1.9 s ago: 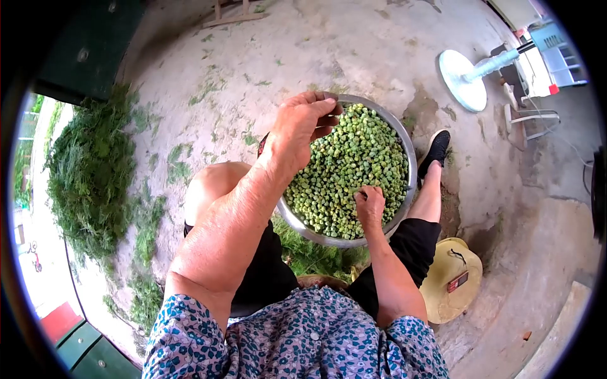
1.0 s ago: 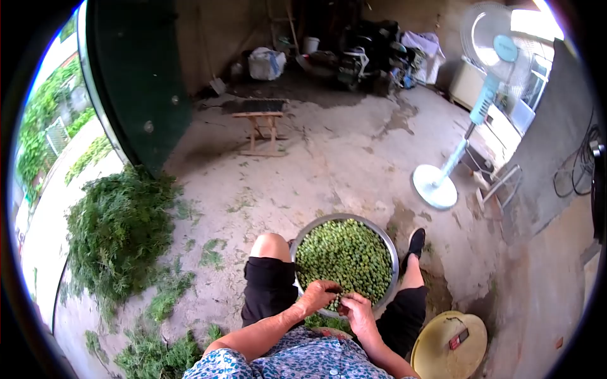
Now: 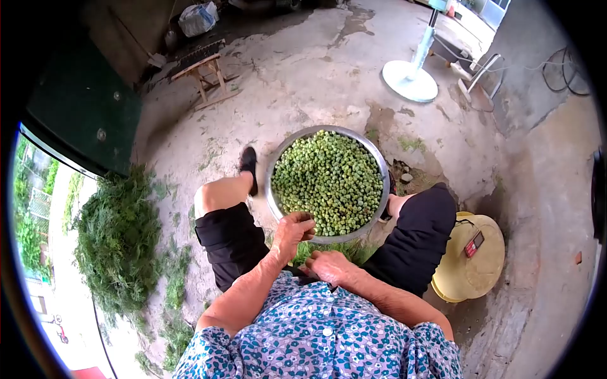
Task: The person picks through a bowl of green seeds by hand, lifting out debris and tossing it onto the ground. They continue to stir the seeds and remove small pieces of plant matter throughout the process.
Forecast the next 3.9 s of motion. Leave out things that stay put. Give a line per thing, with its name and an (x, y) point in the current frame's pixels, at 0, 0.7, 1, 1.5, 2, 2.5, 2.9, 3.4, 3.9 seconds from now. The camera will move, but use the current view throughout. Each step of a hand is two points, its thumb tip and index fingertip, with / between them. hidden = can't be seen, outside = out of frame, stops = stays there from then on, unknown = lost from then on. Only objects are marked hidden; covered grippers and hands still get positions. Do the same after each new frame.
left hand: (313, 222)/(313, 216) (303, 210)/(303, 208) (303, 199)/(302, 198) (309, 188)/(303, 185) (305, 190)/(301, 193) (311, 184)/(305, 189) (309, 186)/(309, 189) (322, 182)/(324, 184) (277, 228)/(274, 228)
right hand: (309, 272)/(314, 267) (354, 148)/(354, 143) (359, 152)/(357, 144) (360, 139)/(357, 130) (356, 141)/(354, 132) (356, 143)/(352, 133) (354, 144)/(352, 136) (331, 182)/(327, 176) (337, 173)/(331, 169)

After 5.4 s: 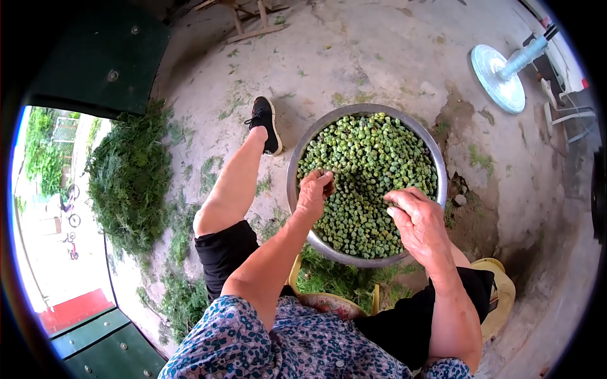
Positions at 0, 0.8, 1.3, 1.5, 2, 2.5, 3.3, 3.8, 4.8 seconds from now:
small green seed with stem: (328, 180) (353, 235) (361, 244) hidden hidden hidden hidden hidden hidden
left hand: (329, 172)/(329, 177) (348, 235)/(350, 239) (300, 264)/(299, 257) (287, 271)/(288, 268) (284, 178)/(289, 163) (312, 85)/(319, 82) (320, 73)/(329, 73) (323, 73)/(332, 72) (317, 71)/(327, 72)
right hand: (393, 210)/(391, 198) (357, 242)/(354, 232) (363, 248)/(364, 236) (378, 241)/(379, 228) (387, 240)/(388, 229) (381, 201)/(388, 183) (375, 195)/(378, 189) (349, 200)/(353, 181) (341, 203)/(346, 186)

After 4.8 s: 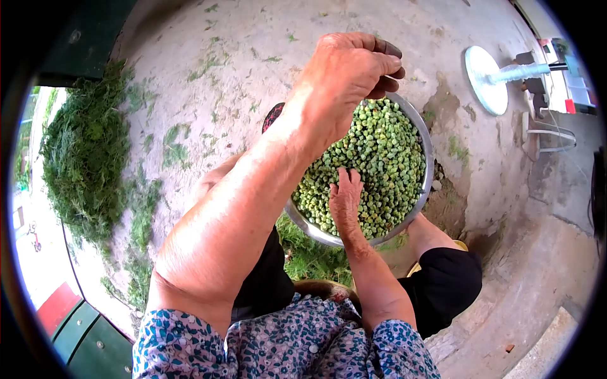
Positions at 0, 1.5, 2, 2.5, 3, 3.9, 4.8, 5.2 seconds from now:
small green plant sprig: hidden hidden (365, 171) (437, 180) (441, 188) hidden hidden hidden
left hand: (400, 57)/(399, 58) (400, 63)/(401, 63) (410, 102)/(408, 93) (443, 173)/(441, 167) (442, 189)/(441, 183) (419, 162)/(417, 153) (420, 153)/(419, 143) (419, 156)/(420, 146)
right hand: (335, 186)/(343, 168) (342, 171)/(348, 165) (365, 175)/(367, 166) (438, 184)/(440, 171) (446, 186)/(439, 183) (424, 191)/(428, 181) (376, 191)/(383, 165) (356, 198)/(350, 181)

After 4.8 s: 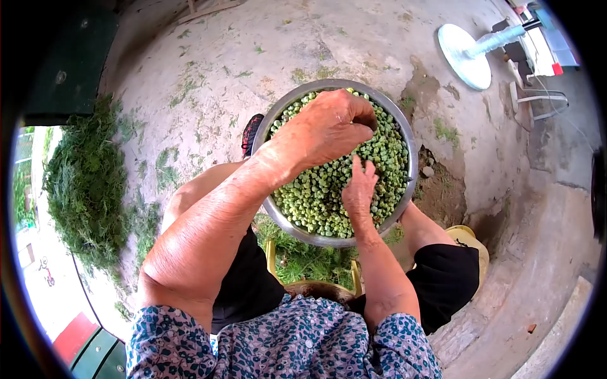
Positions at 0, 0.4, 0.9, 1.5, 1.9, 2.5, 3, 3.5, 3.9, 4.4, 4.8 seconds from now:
small bit of plant debris: hidden hidden hidden hidden hidden hidden hidden (348, 178) (406, 175) hidden hidden
left hand: (365, 132)/(368, 124) (366, 136)/(369, 127) (366, 126)/(367, 117) (363, 123)/(365, 117) (365, 125)/(367, 116) (362, 121)/(363, 113) (359, 119)/(361, 110) stops
right hand: (355, 185)/(357, 158) (334, 194)/(325, 178) (328, 182)/(327, 156) (343, 201)/(333, 187) (340, 184)/(332, 170) (334, 166)/(340, 165) (335, 166)/(340, 165) (352, 177)/(349, 175) (411, 175)/(410, 173) (427, 182)/(435, 172) (375, 179)/(389, 159)

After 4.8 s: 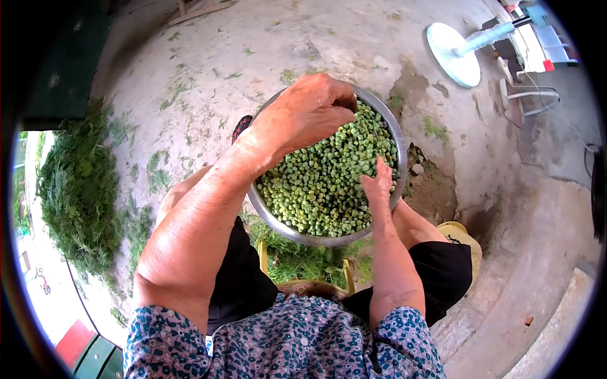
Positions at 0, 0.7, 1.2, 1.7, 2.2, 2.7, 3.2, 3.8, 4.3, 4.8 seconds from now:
small sprig with green seeds: hidden hidden hidden hidden hidden (377, 172) (373, 170) (374, 232) (343, 282) (344, 290)
left hand: (347, 114)/(348, 106) (354, 121)/(354, 112) (352, 122)/(353, 113) (349, 121)/(350, 111) (345, 126)/(347, 118) (348, 128)/(348, 121) (348, 127)/(349, 119) (366, 245)/(381, 209) (342, 297)/(349, 277) (339, 291)/(340, 281)
right hand: (364, 177)/(378, 157) (353, 192)/(359, 179) (371, 191)/(373, 185) (371, 170)/(371, 166) (371, 169)/(375, 164) (376, 174)/(379, 169) (371, 171)/(372, 170) (380, 233)/(377, 228) (349, 289)/(352, 287) (353, 292)/(356, 293)

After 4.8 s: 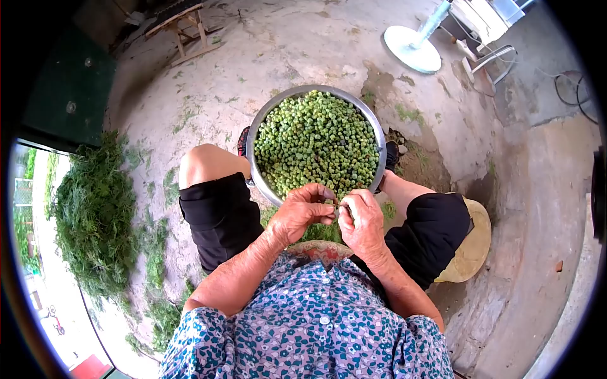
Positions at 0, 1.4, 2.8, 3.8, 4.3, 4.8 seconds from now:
left hand: (333, 206)/(332, 198) (319, 161)/(320, 147) (305, 148)/(304, 141) (304, 149)/(303, 142) (299, 150)/(298, 143) (296, 151)/(295, 144)
right hand: (347, 208)/(347, 203) (355, 230)/(350, 224) (352, 182)/(369, 160) (337, 147)/(339, 132) (354, 177)/(360, 168) (329, 167)/(342, 152)

